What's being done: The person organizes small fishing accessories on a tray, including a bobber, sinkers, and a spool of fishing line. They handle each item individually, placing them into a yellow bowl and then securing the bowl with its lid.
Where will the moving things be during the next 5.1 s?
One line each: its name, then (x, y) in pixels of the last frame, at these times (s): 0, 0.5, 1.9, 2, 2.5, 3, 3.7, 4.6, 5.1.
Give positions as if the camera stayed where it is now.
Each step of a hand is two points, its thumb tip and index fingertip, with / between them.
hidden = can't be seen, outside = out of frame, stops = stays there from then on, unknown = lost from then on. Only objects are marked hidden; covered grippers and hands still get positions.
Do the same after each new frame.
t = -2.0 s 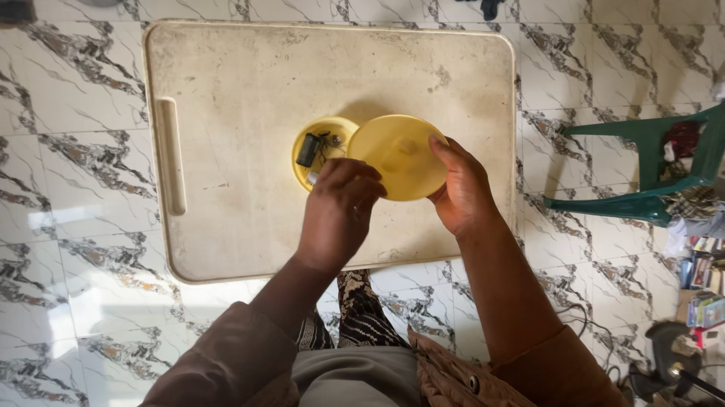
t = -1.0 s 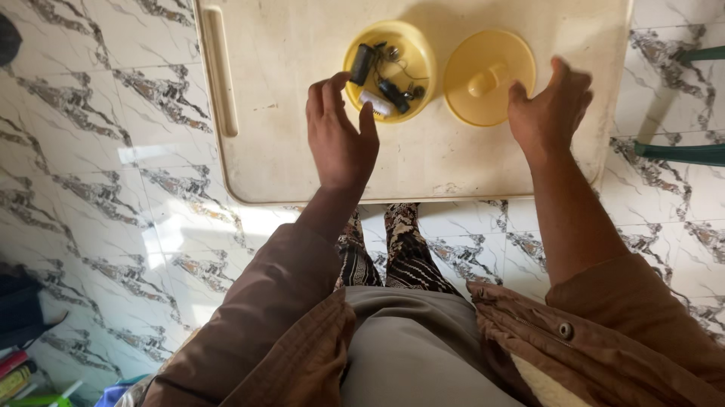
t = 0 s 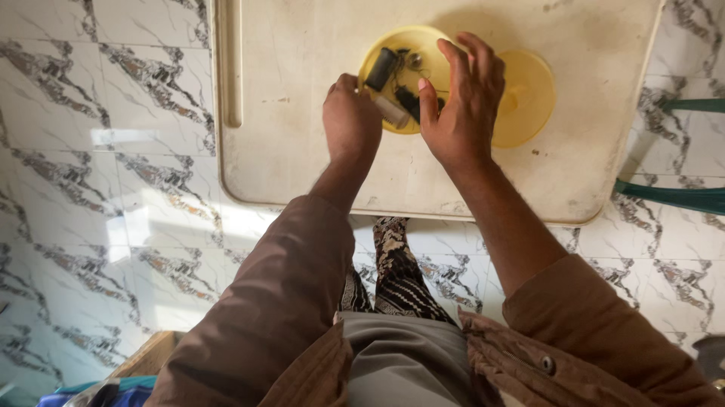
yellow plastic bowl: (408, 79) (389, 95) (389, 100) (387, 100) (404, 99) (408, 94) (415, 80) (322, 30) (288, 15)
black thread spool: (382, 69) (369, 73) hidden hidden hidden hidden hidden hidden (397, 88)
white thread spool: (390, 111) (365, 110) (367, 126) (360, 125) (389, 154) stops
thin dark green thread spool: (409, 103) (378, 109) hidden hidden (358, 115) (366, 94) stops
left hand: (360, 92)/(360, 88) (342, 91)/(344, 72) (338, 57)/(364, 73) (330, 55)/(361, 72) (335, 59)/(355, 71) (337, 67)/(354, 65) (338, 57)/(343, 54) (285, 39)/(301, 44) (258, 37)/(261, 42)
right hand: (424, 85)/(442, 46) (383, 150)/(396, 117) (360, 132)/(404, 18) (356, 121)/(403, 19) (372, 123)/(419, 10) (386, 137)/(409, 12) (386, 127)/(409, 7) (414, 16)/outside (388, 33)/outside

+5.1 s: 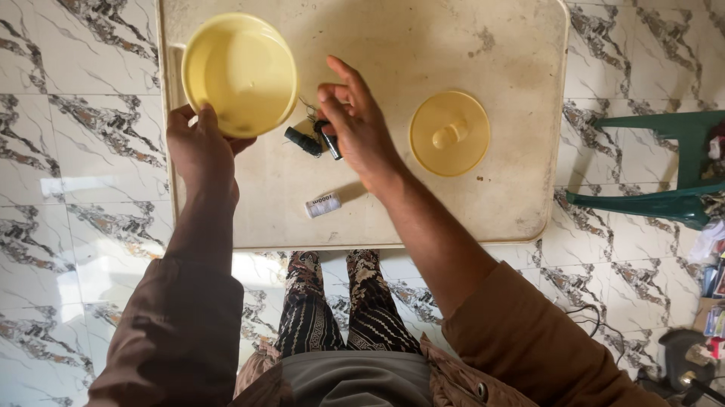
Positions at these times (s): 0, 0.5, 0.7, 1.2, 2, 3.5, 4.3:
black thread spool: (331, 141) (331, 141) (331, 141) (331, 141) (331, 141) (334, 115) (299, 113)
left hand: (205, 102)/(209, 105) (218, 108)/(209, 114) (220, 113)/(202, 117) (291, 142)/(266, 137) (313, 138)/(308, 132) (314, 113)/(317, 115) (278, 110)/(276, 105)
right hand: (319, 93)/(330, 58) (352, 147)/(349, 122) (358, 152)/(352, 132) (362, 138)/(355, 129) (357, 122)/(360, 118) (356, 114)/(359, 116) (324, 111)/(320, 117)

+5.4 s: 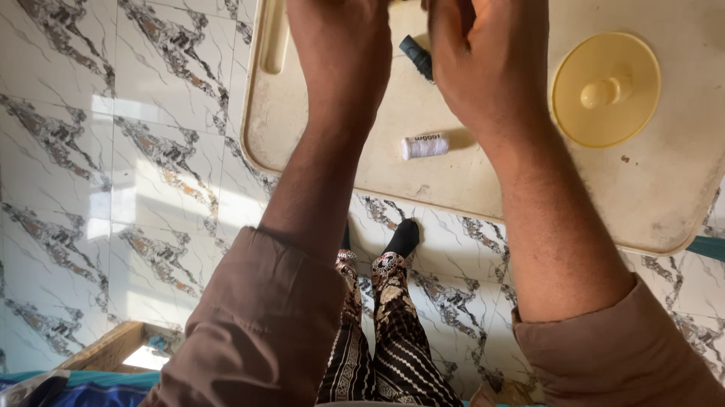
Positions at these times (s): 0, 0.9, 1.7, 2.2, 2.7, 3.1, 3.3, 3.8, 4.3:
black thread spool: hidden outside hidden hidden hidden (364, 14) (350, 12) (291, 50) (344, 78)
left hand: outside (414, 21)/outside outside outside outside outside outside (322, 19)/(319, 39) (369, 37)/(369, 51)
right hand: outside/(437, 11) (424, 34)/(425, 58) outside/(451, 18) outside/(446, 27) (466, 22)/(464, 55) outside/(411, 10) outside/(386, 17) (353, 64)/(352, 27) (381, 52)/(385, 58)

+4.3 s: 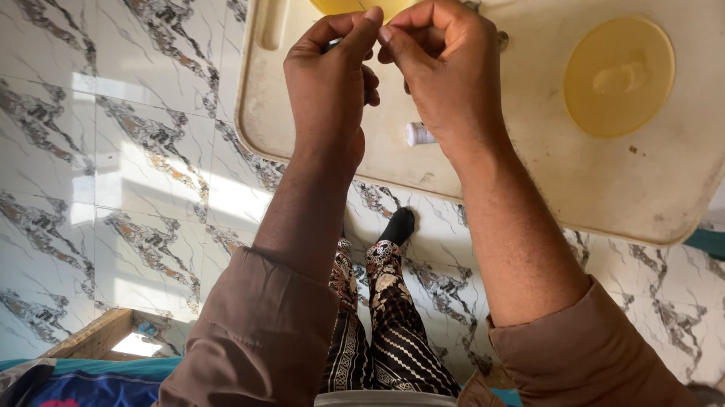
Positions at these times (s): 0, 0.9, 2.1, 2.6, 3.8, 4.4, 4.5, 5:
black thread spool: (346, 59) (387, 79) (409, 34) (413, 39) stops
white thread spool: (420, 133) (420, 133) (420, 133) (420, 133) (392, 83) (397, 77) (396, 78) (423, 77)
left hand: (373, 14)/(372, 29) (380, 46)/(370, 54) (422, 52)/(395, 11) (405, 52)/(387, 24) (384, 108)/(402, 88) (393, 100)/(400, 66) (400, 100)/(398, 66) (431, 106)/(413, 75)

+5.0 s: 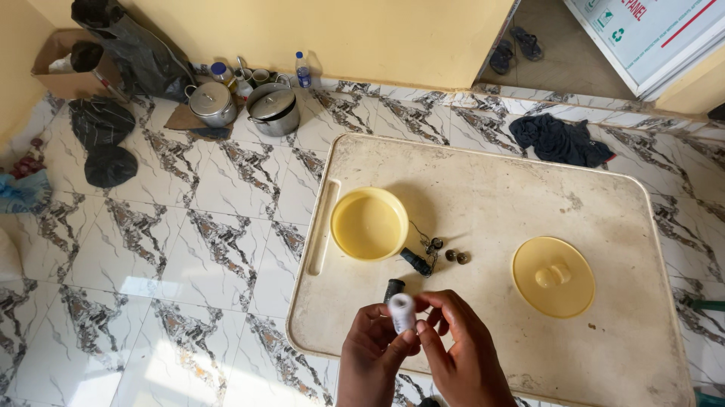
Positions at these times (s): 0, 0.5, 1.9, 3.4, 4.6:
black thread spool: (394, 289) (394, 289) hidden (372, 297) (377, 305)
white thread spool: (402, 313) (423, 310) (407, 299) (423, 293) hidden
left hand: (413, 328)/(398, 308) (406, 327)/(395, 308) (398, 302)/(395, 291) (386, 303)/(359, 282) (367, 285)/(375, 286)
right hand: (420, 325)/(419, 300) (428, 320)/(425, 299) (417, 314)/(417, 288) (435, 280)/(434, 289) (409, 281)/(405, 288)

